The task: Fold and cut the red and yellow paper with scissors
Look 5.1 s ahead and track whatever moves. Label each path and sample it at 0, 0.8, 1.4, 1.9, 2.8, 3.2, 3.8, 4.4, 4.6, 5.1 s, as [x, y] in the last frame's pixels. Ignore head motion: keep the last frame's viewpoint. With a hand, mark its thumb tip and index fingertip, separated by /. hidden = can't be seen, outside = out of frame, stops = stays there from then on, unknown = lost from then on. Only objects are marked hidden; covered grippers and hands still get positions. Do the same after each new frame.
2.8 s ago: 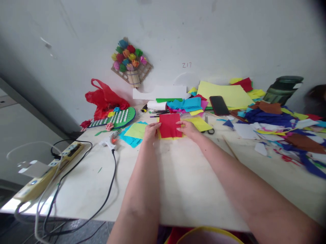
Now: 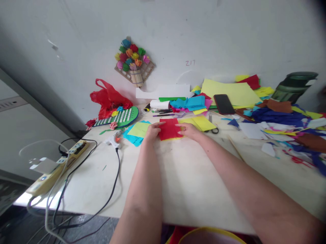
left hand: [173, 134]/[178, 124] [173, 134]/[175, 122] [173, 134]/[174, 123] [173, 133]/[173, 123] [173, 129]/[172, 131] stops
right hand: [191, 134]/[188, 128] [191, 134]/[189, 128] [194, 129]/[192, 127] [179, 141]/[178, 133] [177, 143]/[177, 135] [178, 140]/[178, 133] [184, 136]/[183, 130] [187, 129]/[186, 123] [180, 136]/[181, 129] [179, 137]/[182, 130]

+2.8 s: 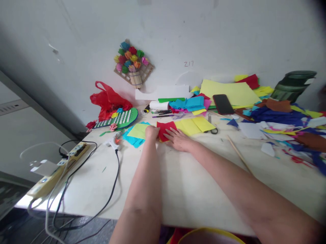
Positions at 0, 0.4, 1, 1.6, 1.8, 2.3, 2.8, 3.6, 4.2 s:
left hand: [172, 130]/[171, 132] [172, 130]/[170, 130] [171, 130]/[170, 130] [170, 131]/[169, 131] [170, 131]/[169, 131] [174, 129]/[169, 131] [174, 130]/[170, 132] [179, 127]/[173, 131] [180, 131]/[178, 130]
right hand: [177, 144]/[176, 136] [177, 141]/[178, 134] [183, 137]/[183, 131] [186, 130]/[186, 123] [179, 137]/[180, 130] stops

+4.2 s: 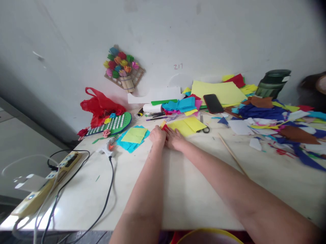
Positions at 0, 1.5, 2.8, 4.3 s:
yellow paper strip: [183, 127] [183, 127] [180, 127] [176, 129]
right hand: [175, 142]/[176, 132] [176, 143]/[178, 131] [181, 139]/[175, 134] [202, 128]/[199, 122]

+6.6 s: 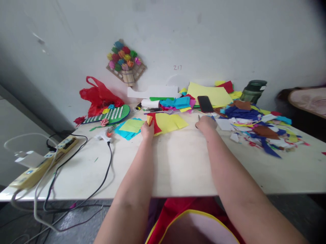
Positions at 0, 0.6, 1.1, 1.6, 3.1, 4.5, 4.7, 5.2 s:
red paper square: [155, 124] [151, 123] [148, 122] stops
yellow paper strip: [167, 123] [163, 121] [160, 120] [158, 120] stops
black-handled scissors: hidden [192, 123] [178, 128] [167, 133] [165, 131] stops
left hand: [165, 123]/[164, 125] [162, 122]/[161, 123] [160, 121]/[159, 122] [159, 120]/[158, 120] [159, 120]/[159, 121] [157, 121]/[157, 121] stops

